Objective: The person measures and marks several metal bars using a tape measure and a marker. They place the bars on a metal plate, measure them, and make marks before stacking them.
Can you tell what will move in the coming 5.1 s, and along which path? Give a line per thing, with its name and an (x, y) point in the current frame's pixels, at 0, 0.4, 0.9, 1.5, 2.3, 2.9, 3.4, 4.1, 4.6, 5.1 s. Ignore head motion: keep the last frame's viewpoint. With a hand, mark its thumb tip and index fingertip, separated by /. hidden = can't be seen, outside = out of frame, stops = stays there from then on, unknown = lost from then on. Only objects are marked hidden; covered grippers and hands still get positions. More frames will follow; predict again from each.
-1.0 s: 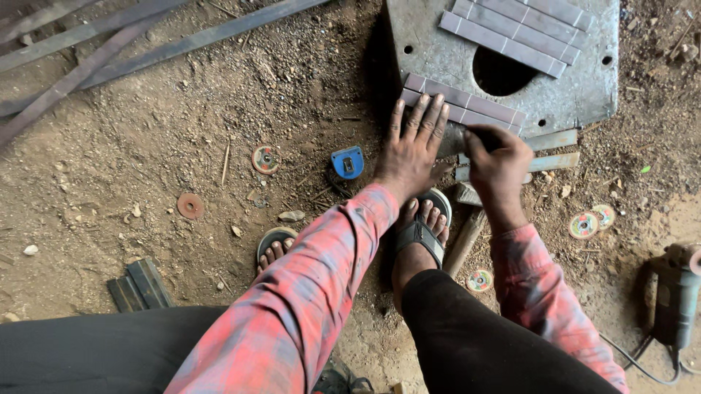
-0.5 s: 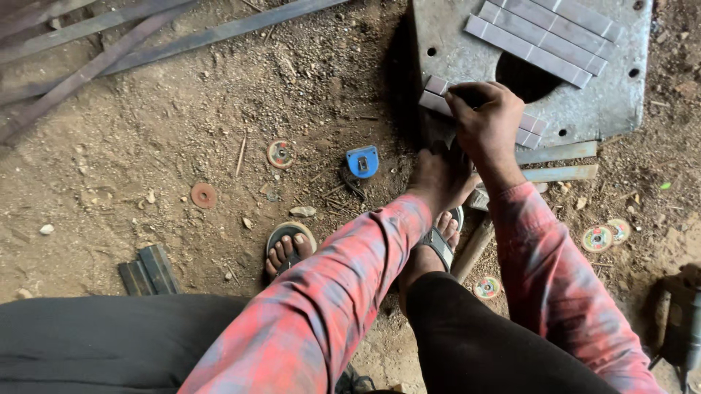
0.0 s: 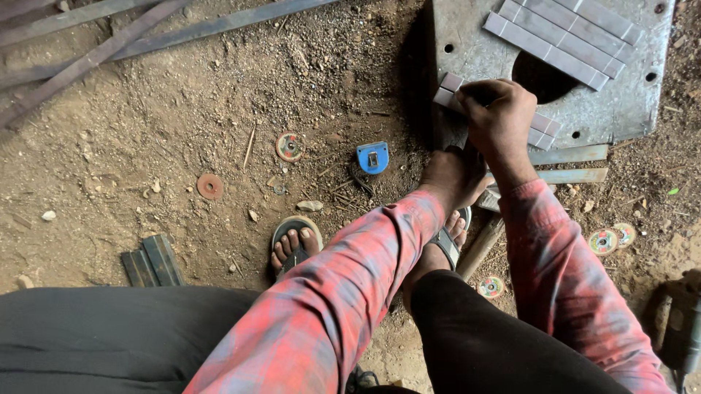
pair of short marked metal bars: (496, 112) (496, 112) (496, 112) (496, 112) (496, 112) (496, 112) (496, 112) (496, 112) (518, 116) (570, 68)
small white chalk marker: hidden hidden hidden (500, 135) hidden hidden hidden (547, 95) (569, 142) (632, 100)
left hand: (484, 175)/(469, 166) (480, 173)/(471, 173) (485, 183)/(476, 143) (459, 173)/(465, 152) (491, 182)/(476, 159) (490, 181)/(482, 153) (487, 184)/(475, 137) (487, 184)/(489, 131) (457, 102)/(458, 78) (503, 35)/(498, 51)
right hand: (462, 93)/(466, 88) (462, 112)/(457, 108) (472, 100)/(478, 96) (448, 144)/(449, 98) (464, 92)/(467, 88) (455, 107)/(458, 104) (460, 94)/(463, 89) (556, 99)/(555, 96) (576, 143)/(580, 143) (650, 96)/(644, 98)

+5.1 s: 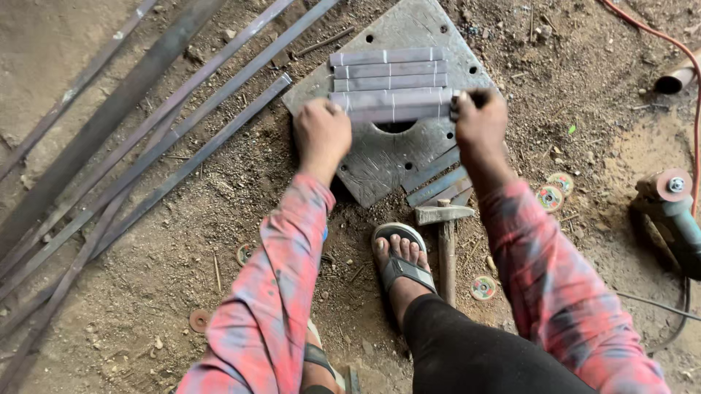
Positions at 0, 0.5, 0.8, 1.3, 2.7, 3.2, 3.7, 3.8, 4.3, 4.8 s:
pair of short marked metal bars: (393, 106) (401, 72) (404, 67) (409, 65) (278, 244) (288, 257) (292, 258) (293, 257) (284, 244) (285, 248)
set of four short marked metal bars: (390, 71) (402, 95) (400, 85) (400, 79) (283, 251) (292, 262) (296, 262) (297, 261) (288, 249) (288, 252)
small white chalk marker: (455, 100) (524, 159) (551, 221) (566, 243) hidden hidden hidden hidden hidden hidden
left hand: (335, 112)/(341, 121) (394, 106)/(408, 46) (399, 80)/(410, 51) (409, 65)/(411, 47) (284, 270)/(256, 247) (286, 280)/(270, 261) (287, 278)/(273, 257) (287, 276)/(274, 255) (281, 271)/(266, 253) (278, 272)/(267, 253)
right hand: (461, 92)/(462, 94) (528, 156)/(526, 157) (558, 222)/(557, 221) (564, 243)/(564, 245) (307, 257)/(308, 249) (301, 263)/(294, 244) (301, 262)/(294, 247) (300, 263)/(294, 248) (295, 263)/(290, 243) (294, 263)/(292, 243)

